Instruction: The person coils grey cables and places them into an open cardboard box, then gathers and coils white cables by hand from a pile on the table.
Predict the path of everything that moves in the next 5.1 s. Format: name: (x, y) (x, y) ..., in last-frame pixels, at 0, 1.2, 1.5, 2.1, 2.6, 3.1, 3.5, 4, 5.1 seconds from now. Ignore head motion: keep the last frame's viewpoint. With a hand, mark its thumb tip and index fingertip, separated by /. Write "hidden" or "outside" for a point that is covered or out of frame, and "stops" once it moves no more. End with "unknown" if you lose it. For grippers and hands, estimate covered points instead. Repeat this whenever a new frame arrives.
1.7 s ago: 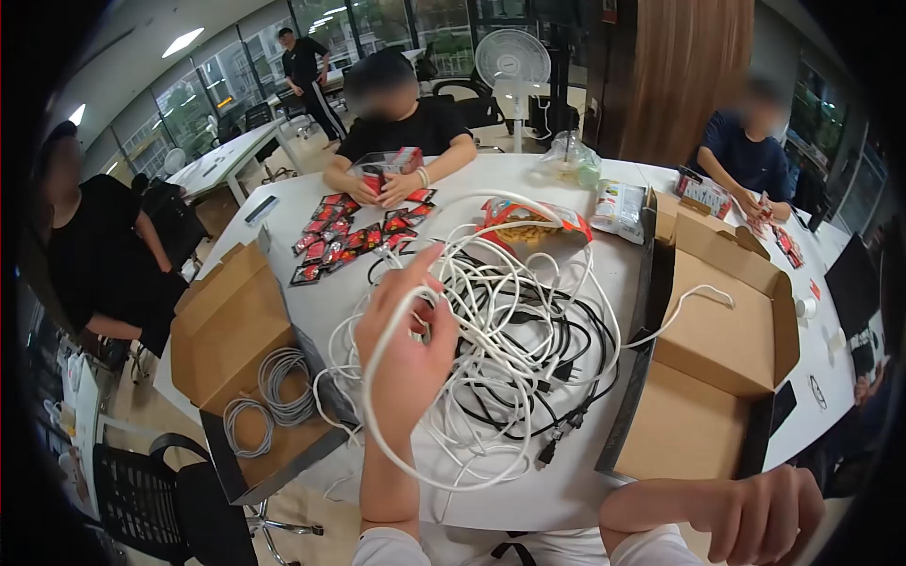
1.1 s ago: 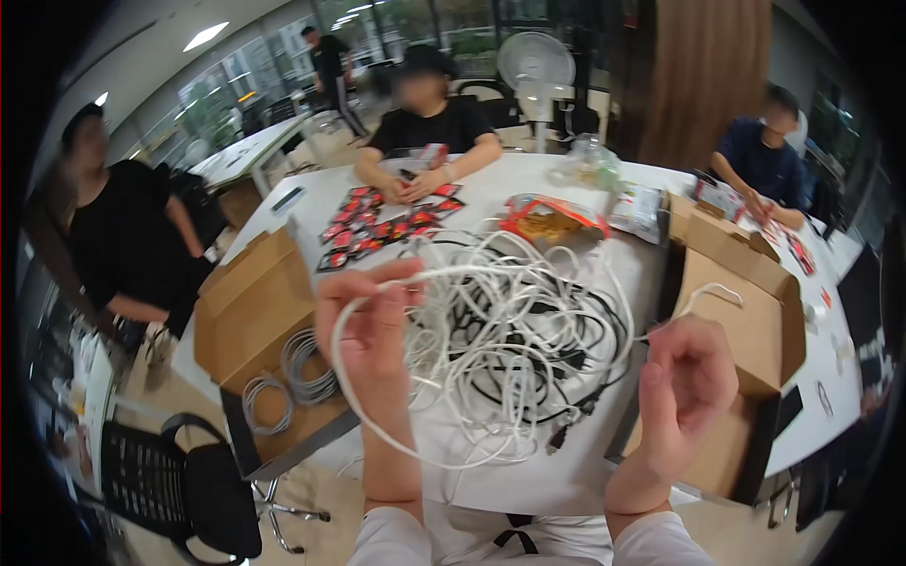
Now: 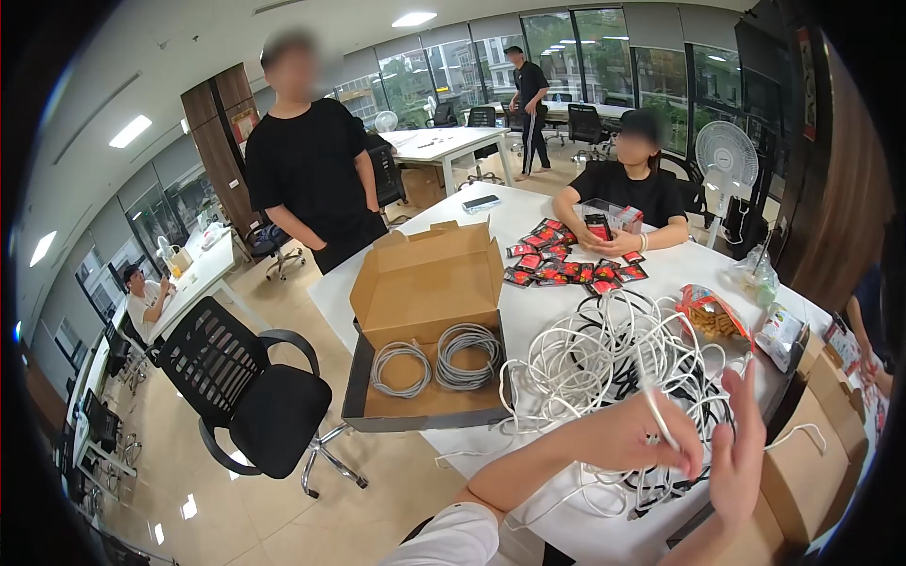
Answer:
white cable: (661, 419) (696, 385) (595, 334) (592, 294) (655, 339) (757, 437) (732, 378) (737, 410) (719, 358)
left hand: (687, 467)/(690, 467) (696, 401)/(701, 390) (625, 341)/(645, 351) (508, 274)/(522, 264) (602, 301)/(632, 299) (678, 431)/(700, 386) (681, 385)/(680, 384) (704, 410)/(720, 393) (703, 389)/(700, 385)
right hand: (726, 419)/(744, 369) (728, 405)/(728, 396) (759, 402)/(753, 395) (812, 387)/(811, 356) (737, 372)/(728, 371) (825, 443)/(824, 409) unknown

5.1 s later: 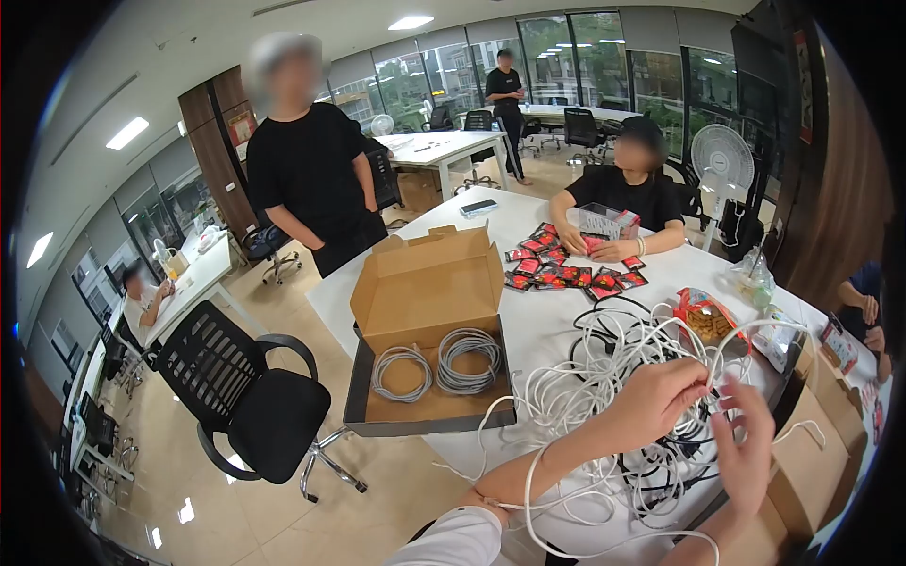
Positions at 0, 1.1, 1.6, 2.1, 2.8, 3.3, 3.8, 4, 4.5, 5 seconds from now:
white cable: (718, 361) (814, 412) (733, 397) (693, 342) (709, 361) (691, 348) (685, 416) (687, 425) (696, 403) (716, 430)
left hand: (702, 391)/(699, 388) (711, 415)/(718, 398) (710, 416)/(712, 402) (682, 364)/(686, 354) (686, 395)/(693, 380) (664, 393)/(668, 378) (683, 384)/(688, 383) (686, 377)/(688, 376) (687, 404)/(680, 393) (703, 437)/(712, 425)
right hand: (720, 420)/(733, 383) (817, 415)/(810, 405) (740, 407)/(737, 394) (766, 404)/(776, 386) (731, 413)/(766, 370) (739, 395)/(771, 359) (700, 432)/(713, 386) (702, 435)/(715, 386) (708, 414)/(719, 383) (743, 391)/(737, 383)

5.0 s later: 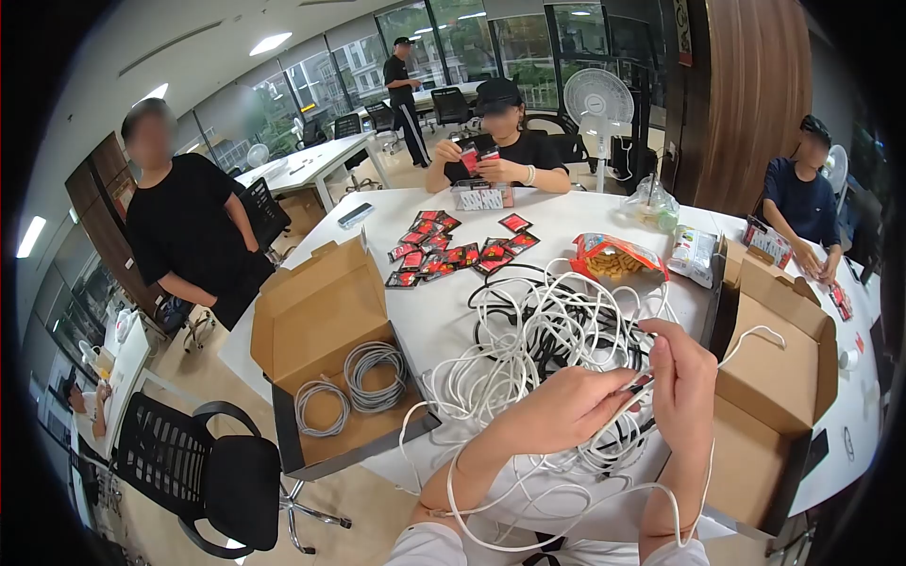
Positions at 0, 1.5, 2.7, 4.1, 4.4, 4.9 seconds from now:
white cable: (640, 389) (648, 364) (621, 371) (641, 358) (637, 361) (631, 363)
left hand: (627, 400)/(635, 383) (609, 390)/(642, 348) (612, 367)/(612, 369) (626, 377)/(628, 398) (617, 370)/(625, 400) (600, 354)/(592, 403)
right hand: (659, 339)/(650, 333) (676, 361)/(669, 361) (651, 388)/(644, 354) (684, 337)/(682, 355) (659, 351)/(659, 358) (651, 357)/(649, 331)

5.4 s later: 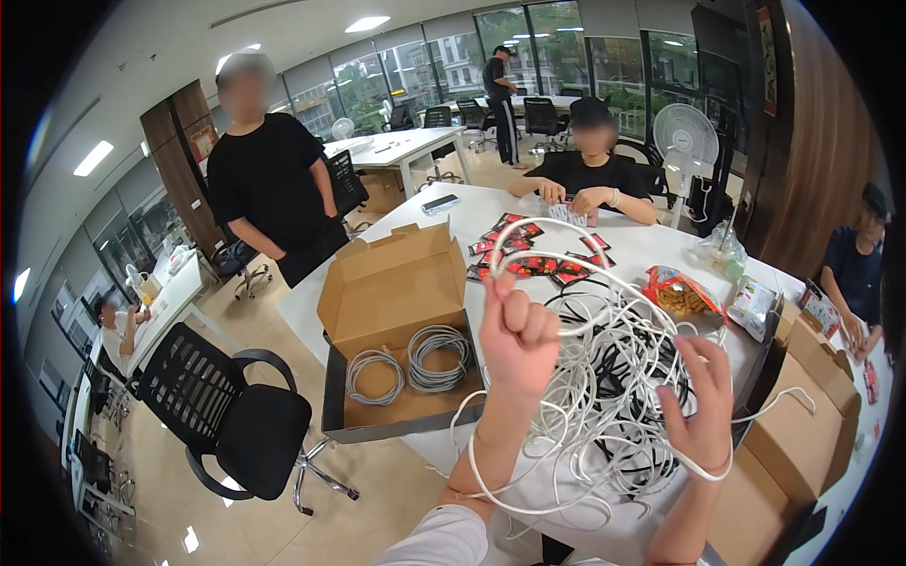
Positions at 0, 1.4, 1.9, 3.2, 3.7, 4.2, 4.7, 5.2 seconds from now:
white cable: (555, 269) (628, 308) (557, 270) (654, 302) (654, 305) (654, 303) (645, 301) (642, 314)
left hand: (484, 281)/(503, 298) (609, 353)/(610, 371) (513, 297)/(529, 329) (603, 312)/(600, 345) (603, 315)/(600, 347) (606, 314)/(601, 348) (596, 303)/(594, 341) (600, 305)/(602, 337)
right hand: (670, 389)/(688, 342) (653, 399)/(663, 359) (689, 400)/(690, 381) (840, 391)/(846, 390) (837, 387)/(843, 384) (832, 384)/(841, 379) (767, 359)/(785, 335) (683, 359)/(697, 319)

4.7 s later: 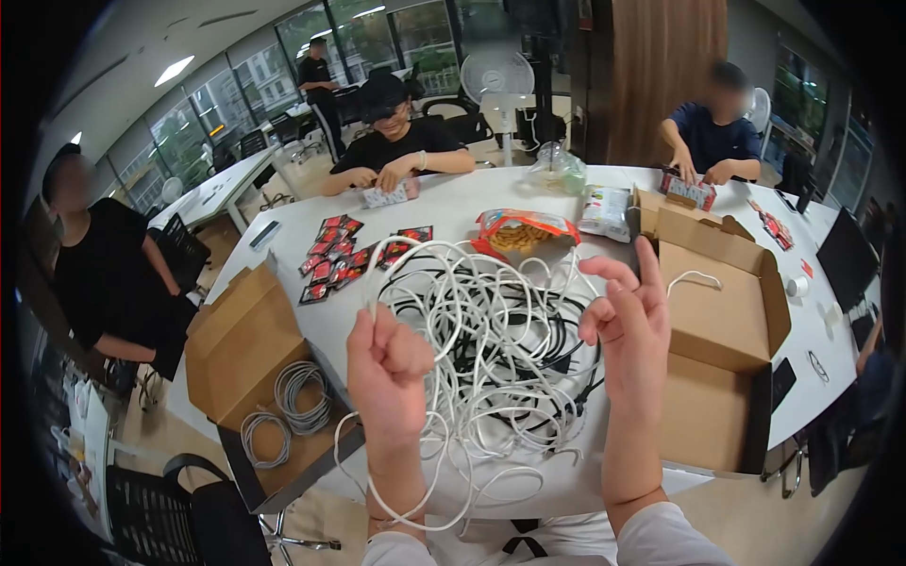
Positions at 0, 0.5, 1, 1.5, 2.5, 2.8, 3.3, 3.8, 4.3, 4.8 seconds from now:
white cable: (418, 283) (427, 295) (473, 293) (517, 326) (424, 294) (406, 307) (408, 343) (530, 317) (524, 311) (555, 331)
left hand: (356, 312)/(376, 351) (367, 309)/(382, 344) (392, 330)/(401, 373) (485, 421)/(482, 437) (332, 378)/(370, 400) (336, 329)/(369, 357) (399, 297)/(420, 332) (510, 318)/(536, 313) (495, 319)/(504, 332) (533, 351)/(554, 350)
right hand: (616, 283)/(638, 241) (504, 321)/(511, 266) (516, 306)/(495, 322) (544, 300)/(515, 295) (485, 408)/(465, 359) (490, 403)/(469, 372) (464, 414)/(466, 405) (559, 329)/(535, 329) (584, 318)/(554, 329) (592, 300)/(575, 302)

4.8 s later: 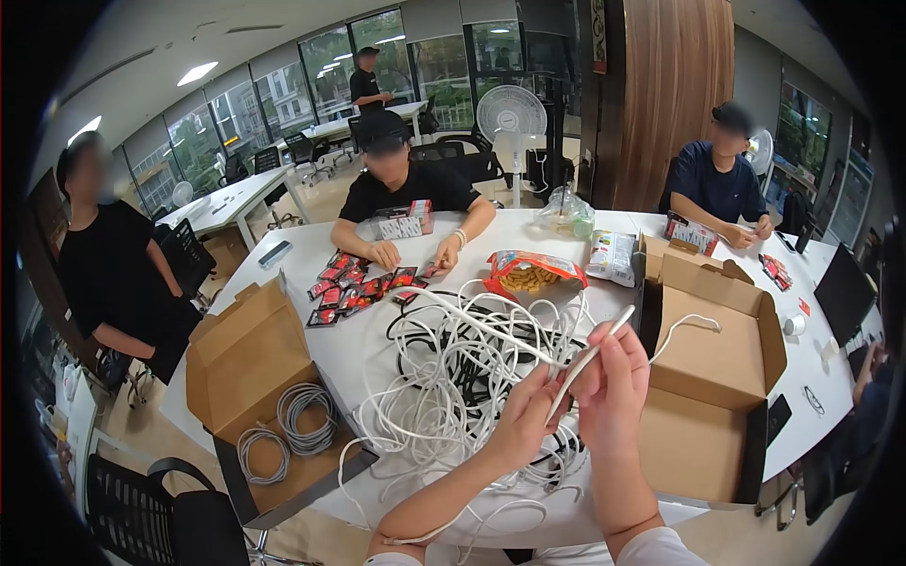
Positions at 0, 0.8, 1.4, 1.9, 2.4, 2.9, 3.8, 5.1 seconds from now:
white cable: (573, 365) (574, 373) (587, 390) (595, 402) (590, 397) (569, 375) (546, 364) (538, 346)
left hand: (551, 383)/(569, 383) (551, 402)/(563, 413) (565, 407)/(565, 432) (577, 418)/(567, 449) (574, 416)/(560, 443) (556, 405)/(576, 395) (514, 379)/(507, 424) (504, 354)/(514, 385)
right hand: (610, 336)/(595, 339) (618, 334)/(627, 281) (634, 330)/(676, 289) (629, 317)/(680, 278) (630, 318)/(649, 286) (589, 342)/(584, 328) (570, 364)/(559, 330) (562, 363)/(559, 346)

